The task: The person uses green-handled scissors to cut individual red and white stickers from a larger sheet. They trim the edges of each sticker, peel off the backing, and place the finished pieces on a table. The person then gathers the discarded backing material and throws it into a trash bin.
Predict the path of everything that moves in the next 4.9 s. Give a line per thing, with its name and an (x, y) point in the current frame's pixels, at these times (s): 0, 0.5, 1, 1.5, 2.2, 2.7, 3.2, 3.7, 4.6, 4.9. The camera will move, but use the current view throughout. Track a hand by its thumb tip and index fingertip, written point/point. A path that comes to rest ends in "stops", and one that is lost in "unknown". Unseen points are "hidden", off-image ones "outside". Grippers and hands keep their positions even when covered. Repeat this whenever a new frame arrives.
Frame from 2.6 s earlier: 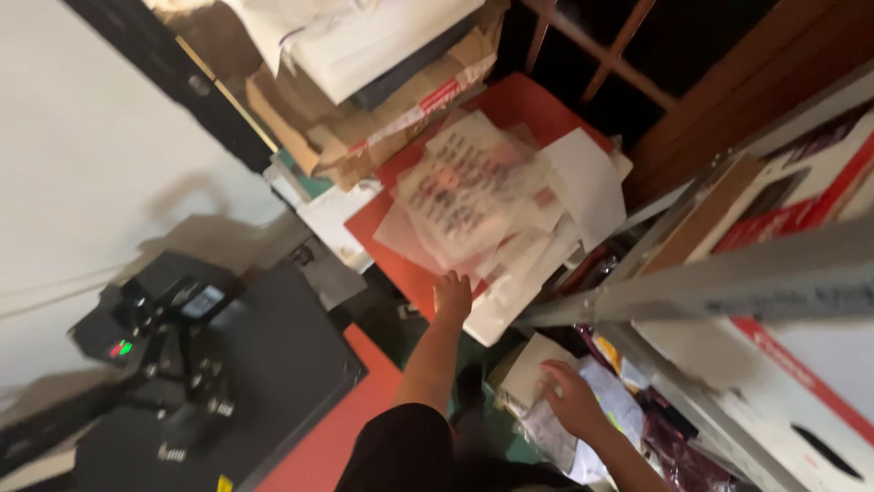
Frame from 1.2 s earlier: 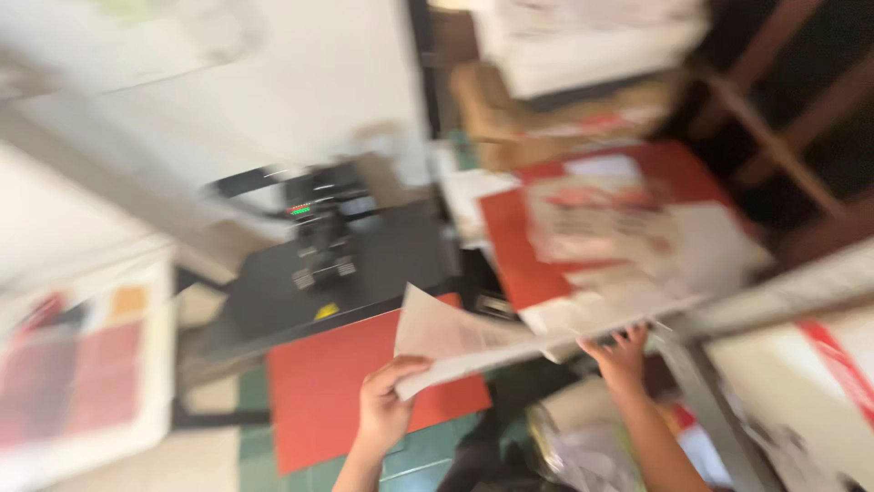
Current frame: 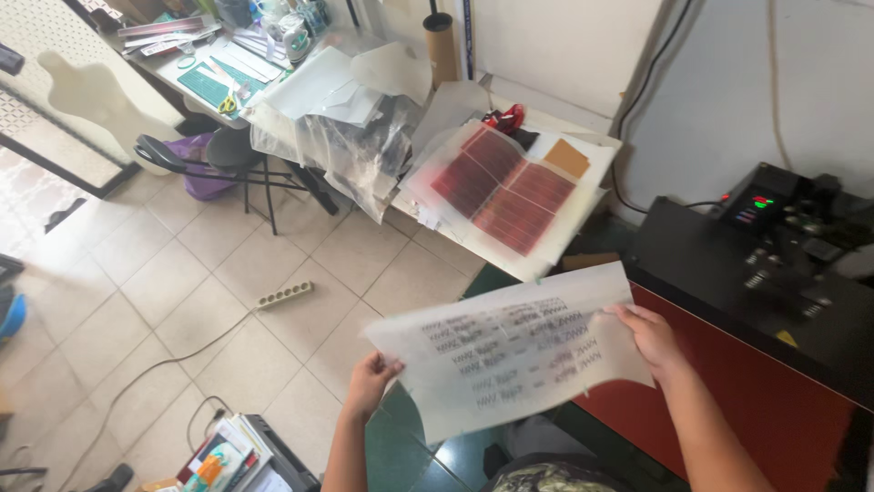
translucent sheet with black lettering: (508, 350) (484, 215) (503, 203) (520, 201) stops
translucent sheet with red bands and lettering: outside outside outside outside outside outside outside outside outside (810, 489)
left hand: (403, 358)/(402, 348) (396, 172)/(390, 167) (450, 148)/(449, 140) (521, 230)/(525, 222) (703, 479)/(710, 470) outside outside outside (765, 421)/(761, 410) (633, 412)/(628, 410)
right hand: (616, 305)/(600, 307) (555, 253)/(548, 261) (554, 262)/(582, 261) (578, 291)/(595, 286) outside outside outside outside outside outside

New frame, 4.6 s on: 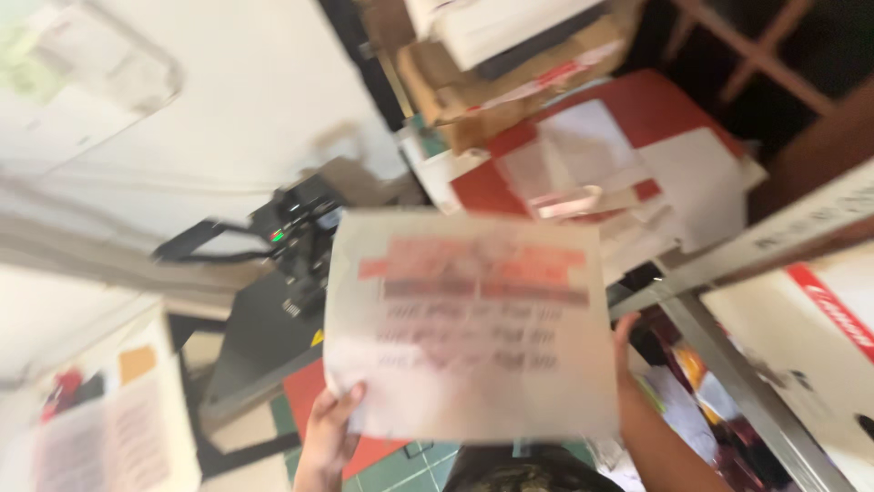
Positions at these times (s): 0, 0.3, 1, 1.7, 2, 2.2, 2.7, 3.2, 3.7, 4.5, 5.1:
translucent sheet with red bands and lettering: (471, 324) (404, 401) (238, 480) (111, 459) (135, 433) (153, 430) (158, 424) (158, 424) (158, 424) hidden hidden
left hand: (360, 389)/(366, 373) (323, 471)/(330, 464) outside outside outside outside outside (251, 450)/(260, 430) (396, 447)/(406, 424) (531, 265)/(529, 253) (515, 257)/(521, 251)
right hand: (636, 304)/(551, 300) (545, 398)/(481, 379) (306, 420)/(302, 416) (172, 420)/(177, 417) (186, 399)/(206, 383) (210, 407)/(234, 360) (250, 452)/(279, 413) (295, 487)/(326, 450) outside/(443, 490) (561, 447)/(574, 434) (561, 433)/(570, 422)

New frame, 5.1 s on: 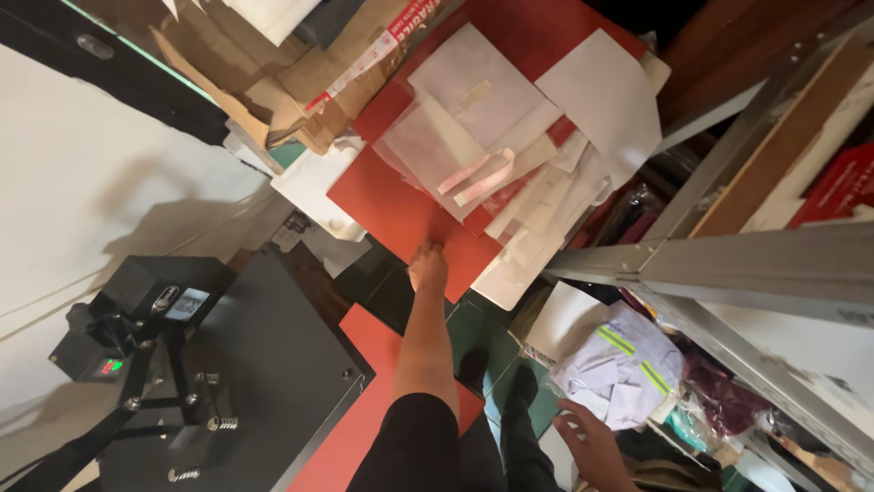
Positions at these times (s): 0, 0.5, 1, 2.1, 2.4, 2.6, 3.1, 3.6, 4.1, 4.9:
narrow pink and white strip: (479, 178) (479, 178) (590, 330) (603, 395) (591, 384) (591, 393) (615, 422) (623, 392) (523, 359) outside
small blank translucent sheets: (433, 153) (433, 153) (433, 153) (433, 153) (433, 153) (436, 155) (443, 155) (465, 277) (445, 434) outside
left hand: (438, 244)/(442, 233) (479, 186)/(456, 156) (578, 394)/(581, 389) (443, 225)/(438, 228) (459, 203)/(455, 209) (450, 200)/(451, 208) (438, 199)/(443, 205) (454, 316)/(452, 317) (424, 474)/(426, 475) outside
right hand: (552, 417)/(555, 398) (565, 416)/(568, 395) (571, 365)/(579, 340) (595, 390)/(590, 382) (583, 387)/(578, 379) (580, 386)/(576, 379) (591, 405)/(592, 394) (596, 374)/(591, 383) (505, 328)/(482, 316) outside

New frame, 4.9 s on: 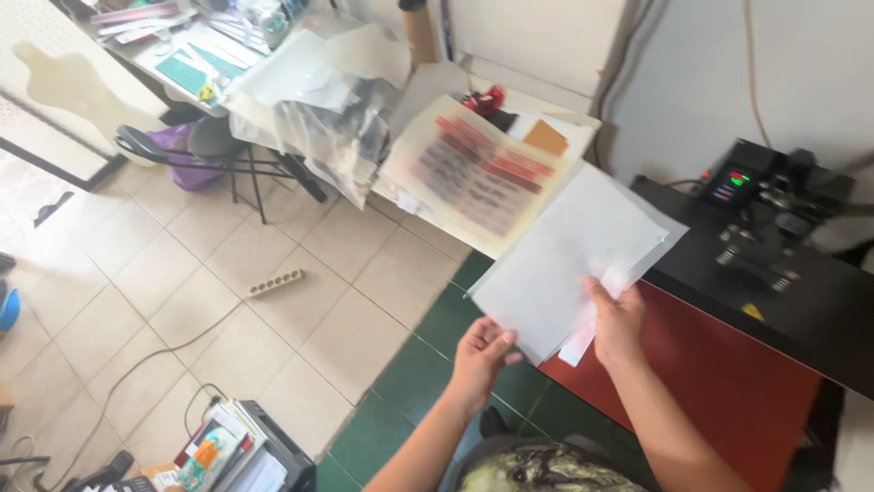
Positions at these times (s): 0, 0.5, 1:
narrow pink and white strip: (584, 332) (538, 262) (530, 224)
small blank translucent sheets: (574, 262) (477, 209) (483, 201)
left hand: (506, 332)/(505, 319) (429, 233)/(435, 232) (449, 188)/(441, 176)
right hand: (589, 282)/(594, 266) (556, 226)/(543, 225) (527, 228)/(531, 228)

